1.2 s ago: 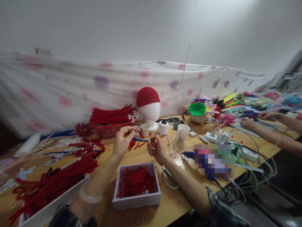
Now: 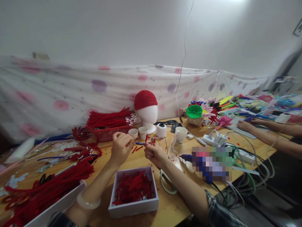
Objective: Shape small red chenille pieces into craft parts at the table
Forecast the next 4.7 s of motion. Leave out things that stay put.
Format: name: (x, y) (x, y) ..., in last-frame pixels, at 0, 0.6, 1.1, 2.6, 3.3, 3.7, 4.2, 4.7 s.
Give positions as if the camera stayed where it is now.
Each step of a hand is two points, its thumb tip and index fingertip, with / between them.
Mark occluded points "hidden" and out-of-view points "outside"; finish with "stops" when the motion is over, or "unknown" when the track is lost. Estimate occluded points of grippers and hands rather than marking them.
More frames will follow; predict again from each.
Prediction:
red lighter: (153, 143) (150, 146) (146, 148) (158, 141) (155, 141) (153, 143) (150, 145) (147, 148)
small red chenille piece: (144, 144) (141, 146) (139, 140) hidden hidden hidden hidden hidden
small red chenille piece: (134, 150) (134, 150) (134, 150) (134, 150) (133, 148) (142, 144) (139, 140) (140, 140)
left hand: (137, 139)/(137, 145) (143, 144)/(141, 145) (140, 139)/(139, 139) (133, 147)/(134, 148) (132, 149)/(133, 151) (144, 145)/(142, 145) (135, 135)/(131, 132) (134, 136)/(137, 135)
right hand: (145, 144)/(147, 146) (143, 145)/(145, 151) (144, 144)/(147, 153) (158, 133)/(158, 143) (155, 134)/(153, 143) (144, 142)/(147, 147) (143, 143)/(142, 147) (146, 144)/(147, 151)

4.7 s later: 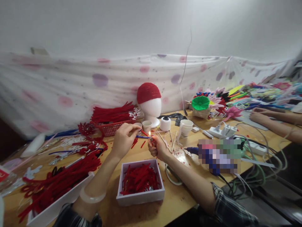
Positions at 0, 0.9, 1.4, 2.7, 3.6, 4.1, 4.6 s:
red lighter: (152, 141) (154, 139) (158, 136) (150, 143) (161, 134) (166, 133) (160, 132)
small red chenille piece: (144, 133) (144, 131) (150, 134) (144, 132) (143, 145) hidden hidden
left hand: (138, 129)/(141, 129) (139, 129)/(139, 127) (150, 137)/(144, 137) (145, 131)/(140, 130) (146, 145)/(143, 145) (145, 143)/(144, 143) (143, 143)/(144, 145)
right hand: (151, 137)/(152, 145) (154, 132)/(152, 142) (150, 136)/(149, 137) (148, 139)/(149, 147) (161, 127)/(158, 137) (168, 125)/(164, 134) (152, 132)/(155, 135)

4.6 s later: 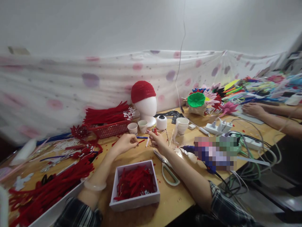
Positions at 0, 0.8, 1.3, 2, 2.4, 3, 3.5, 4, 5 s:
red lighter: (155, 132) (152, 139) (148, 143) (154, 134) (155, 135) (152, 139) (148, 142) (148, 142) (150, 141)
small red chenille piece: (141, 142) (138, 131) (141, 132) (140, 127) (145, 133) (139, 133) (139, 131) (138, 131) (137, 128)
left hand: (138, 145)/(139, 146) (136, 128)/(134, 127) (138, 130)/(137, 128) (140, 130)/(136, 131) (145, 138)/(145, 136) (142, 133)/(140, 131) (140, 130)/(138, 128) stops
right hand: (147, 132)/(151, 135) (150, 130)/(151, 143) (146, 137)/(148, 146) (145, 135)/(145, 130) (145, 135)/(145, 136) (149, 131)/(149, 143) (145, 136)/(147, 146) stops

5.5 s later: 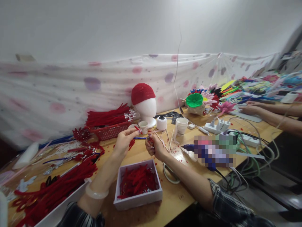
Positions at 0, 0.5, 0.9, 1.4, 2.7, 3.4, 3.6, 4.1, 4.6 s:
red lighter: (150, 141) (148, 143) (155, 136) (154, 136) (150, 141) (148, 144) (149, 143) (154, 136) (152, 137)
small red chenille piece: (139, 130) (140, 132) (136, 129) (132, 142) hidden hidden hidden hidden hidden
small red chenille piece: hidden hidden hidden hidden (138, 132) (139, 132) (139, 132) (145, 134) (144, 135)
left hand: (142, 132)/(140, 130) (143, 133)/(141, 131) (139, 132)/(138, 130) (132, 147)/(133, 148) (135, 128)/(133, 126) (135, 128)/(134, 126) (135, 128)/(133, 127) (145, 139)/(149, 142) (147, 135)/(144, 134)
right hand: (148, 136)/(150, 145) (147, 137)/(148, 145) (154, 128)/(154, 139) (156, 127)/(153, 138) (148, 134)/(148, 146) (145, 139)/(147, 147) (145, 137)/(148, 146) (147, 135)/(149, 140) (143, 140)/(144, 143)

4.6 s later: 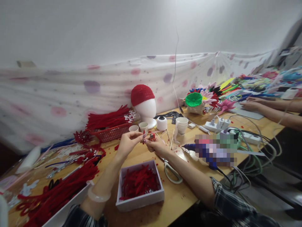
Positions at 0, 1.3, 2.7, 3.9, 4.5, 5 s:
red lighter: (152, 137) (149, 144) (153, 137) stops
small red chenille piece: (144, 136) (139, 131) (138, 154) hidden hidden hidden
small red chenille piece: hidden hidden hidden (129, 134) (142, 139) (143, 139)
left hand: (147, 136)/(144, 135) (141, 132)/(139, 130) (140, 155)/(139, 157) (130, 137)/(130, 132) (139, 136)/(141, 138) (141, 136)/(139, 134)
right hand: (144, 140)/(144, 143) (146, 138)/(148, 148) (151, 130)/(151, 141) (150, 132)/(150, 142) (143, 140)/(144, 142) (143, 142)/(146, 143)

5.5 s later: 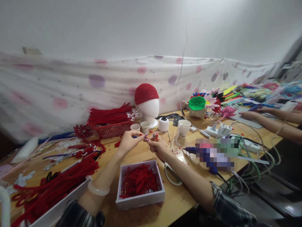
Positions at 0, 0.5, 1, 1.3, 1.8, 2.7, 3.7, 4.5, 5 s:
red lighter: (155, 137) (156, 138) (152, 141) (150, 144) (150, 142) (155, 138) (151, 142) (157, 137) (157, 137)
small red chenille piece: (143, 136) (145, 136) (143, 133) (143, 133) (143, 133) (146, 139) (144, 132) (142, 134) (133, 146)
left hand: (145, 135)/(144, 136) (144, 132)/(142, 133) (139, 128)/(138, 130) (140, 128)/(139, 130) (141, 128)/(140, 130) (148, 140)/(147, 139) (145, 132)/(142, 130) (144, 137)/(143, 134) (133, 144)/(134, 146)
right hand: (146, 141)/(147, 142) (147, 140)/(148, 142) (150, 137)/(150, 143) (148, 139)/(147, 145) (149, 135)/(147, 143) (146, 141)/(146, 144) (148, 135)/(150, 146) (158, 127)/(155, 140) (157, 128)/(155, 139)

